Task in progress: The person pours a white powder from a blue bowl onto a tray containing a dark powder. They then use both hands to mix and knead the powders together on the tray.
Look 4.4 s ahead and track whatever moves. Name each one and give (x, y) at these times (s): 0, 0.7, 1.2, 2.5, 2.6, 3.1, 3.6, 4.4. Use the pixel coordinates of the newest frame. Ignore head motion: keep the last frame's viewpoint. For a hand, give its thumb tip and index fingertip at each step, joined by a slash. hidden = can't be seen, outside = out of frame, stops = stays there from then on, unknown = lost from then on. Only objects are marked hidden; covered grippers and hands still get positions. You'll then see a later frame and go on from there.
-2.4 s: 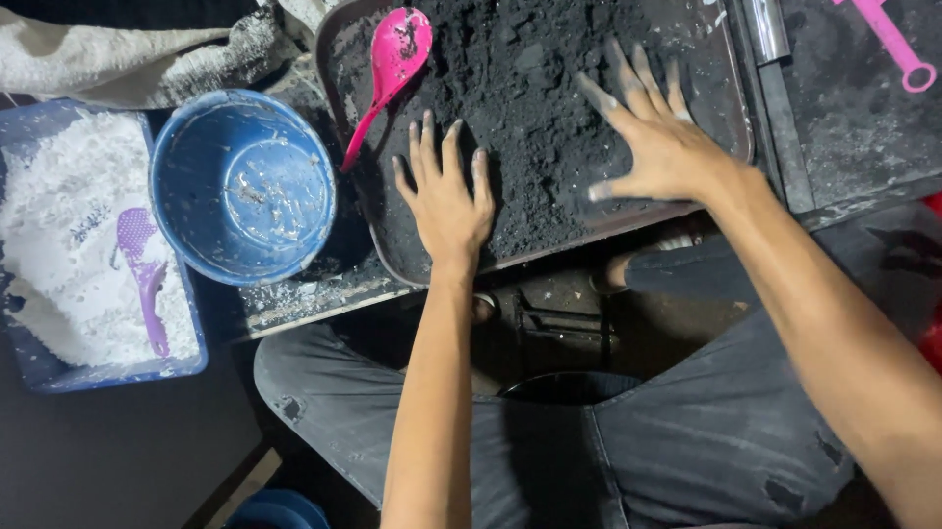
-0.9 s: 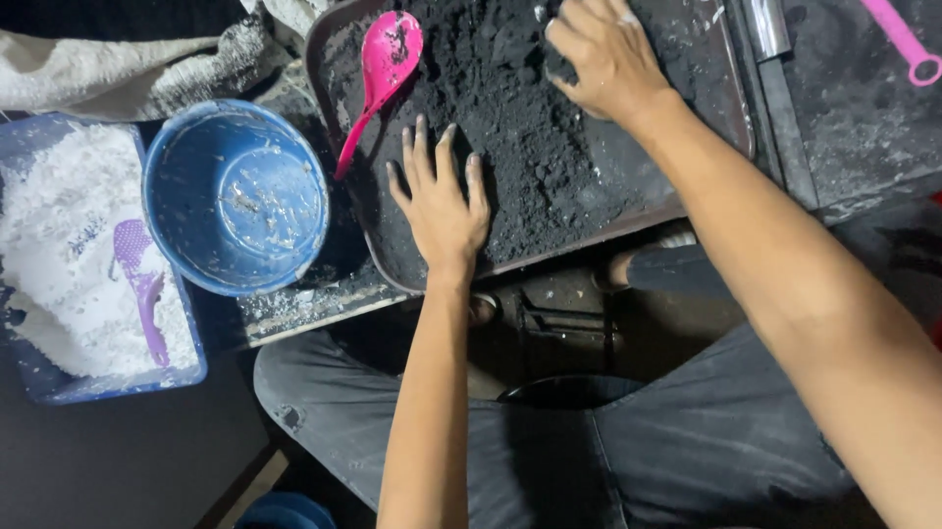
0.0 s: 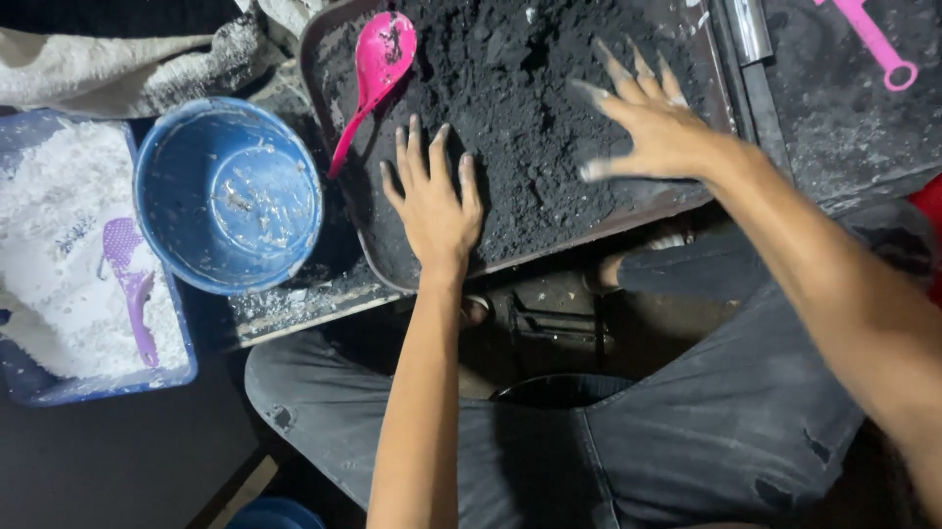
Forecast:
right hand: (587, 177)/(574, 78) (599, 157)/(587, 82) (602, 171)/(590, 79) (482, 77)/(493, 64) (489, 78)/(499, 75) (466, 42)/(484, 17) (497, 67)/(510, 57) (432, 61)/(467, 59)

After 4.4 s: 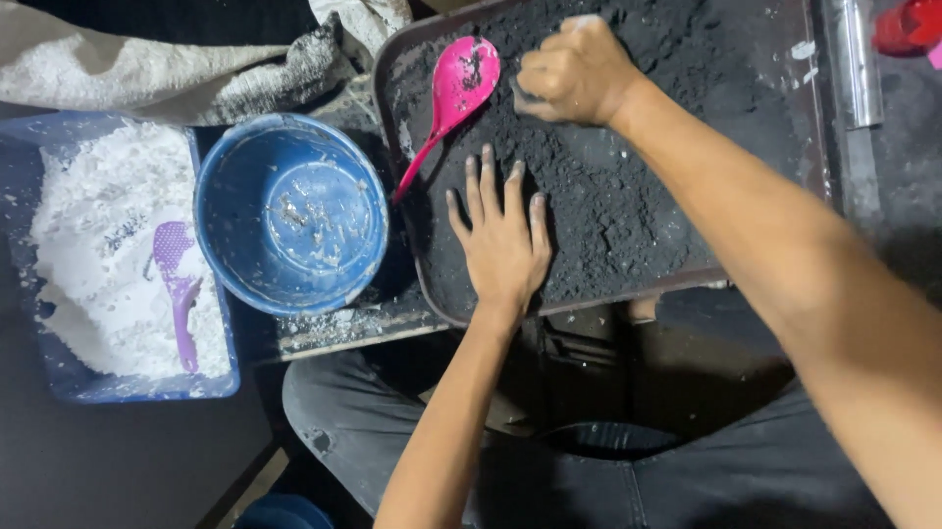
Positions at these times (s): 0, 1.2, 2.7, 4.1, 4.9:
right hand: (511, 89)/(549, 91) (565, 106)/(581, 106) (585, 166)/(612, 169) (619, 189)/(632, 106) (617, 200)/(647, 111)

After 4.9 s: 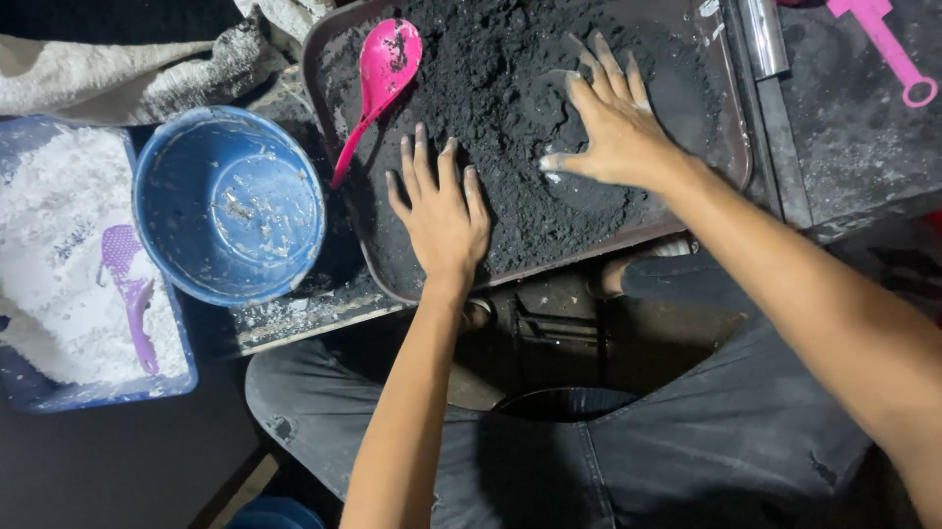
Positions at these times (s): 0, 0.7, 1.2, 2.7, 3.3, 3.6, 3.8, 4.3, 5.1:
right hand: (546, 169)/(565, 81) (543, 169)/(551, 72) (578, 178)/(550, 79) (578, 91)/(581, 54) outside (471, 61)/(478, 31) (502, 124)/(495, 81) (517, 90)/(532, 85) (562, 140)/(529, 95)

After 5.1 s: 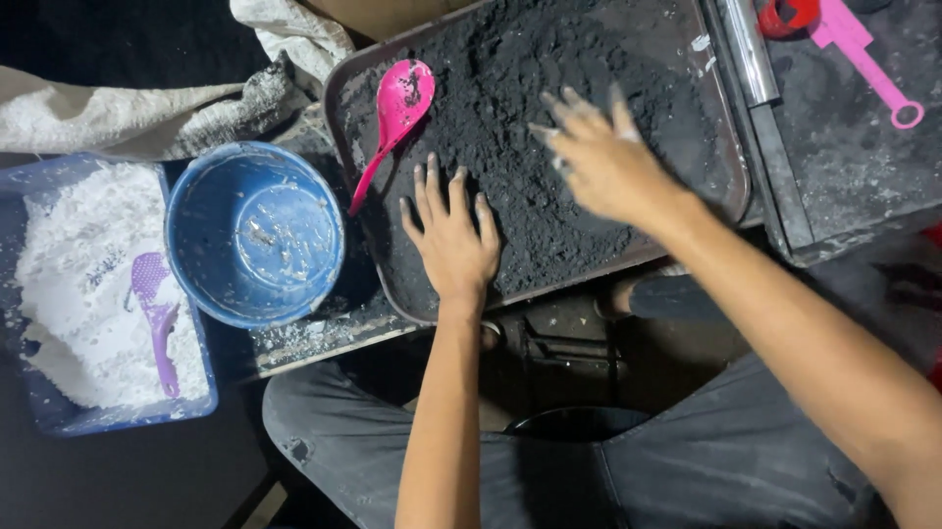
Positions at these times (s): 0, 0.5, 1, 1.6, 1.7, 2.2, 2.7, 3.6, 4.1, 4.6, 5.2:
right hand: (564, 165)/(533, 124) (517, 99)/(545, 50) (530, 180)/(525, 130) (524, 112)/(524, 57) (539, 111)/(526, 64) (544, 133)/(534, 132) (511, 76)/(525, 72) (509, 262)/(491, 178) (507, 194)/(486, 133) unknown

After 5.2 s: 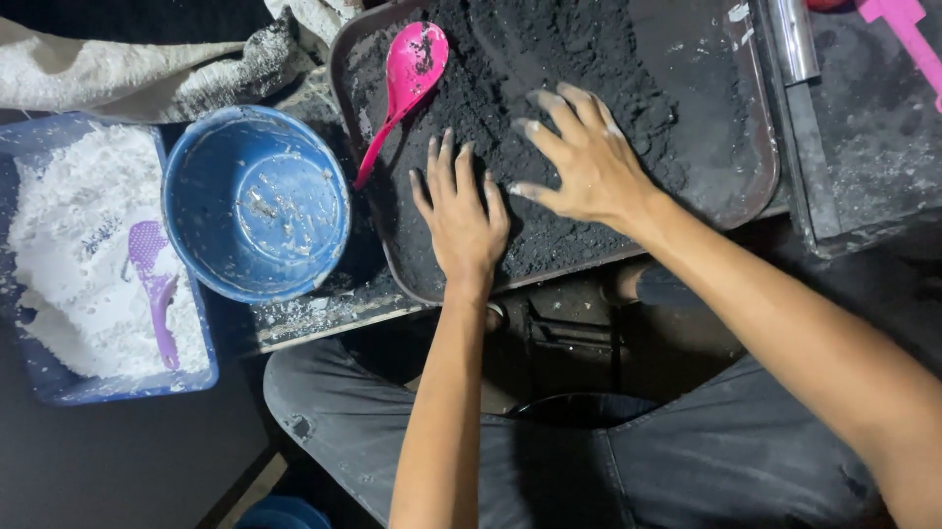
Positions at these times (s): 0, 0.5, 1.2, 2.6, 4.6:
right hand: (512, 181)/(522, 123) (516, 133)/(535, 105) (546, 166)/(556, 125) (506, 100)/(522, 102) (503, 80)/(521, 52)

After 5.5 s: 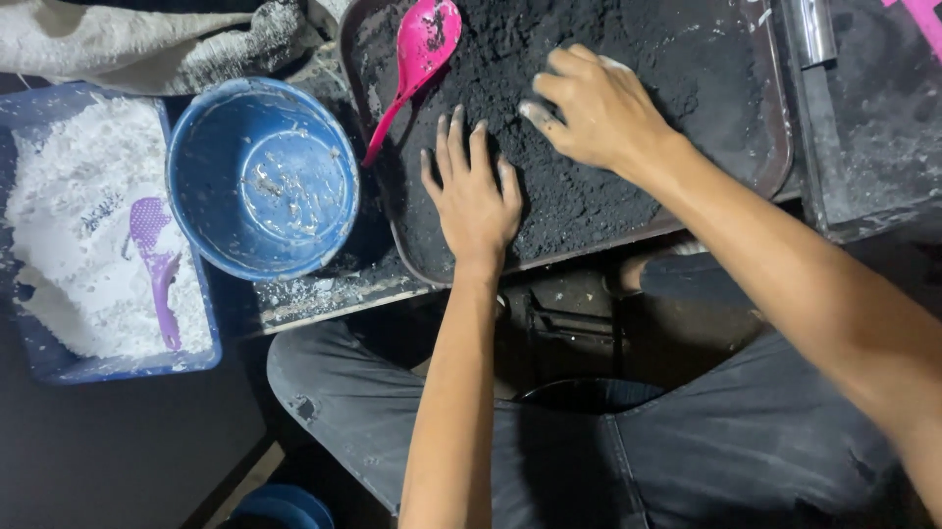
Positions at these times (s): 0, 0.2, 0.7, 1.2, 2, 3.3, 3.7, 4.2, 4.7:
right hand: (526, 112)/(544, 96) (525, 120)/(550, 116) (524, 130)/(526, 113) (535, 77)/(512, 72) (591, 74)/(607, 62) (527, 105)/(517, 90) (552, 55)/(576, 85) (557, 73)/(589, 98) (540, 107)/(530, 108)

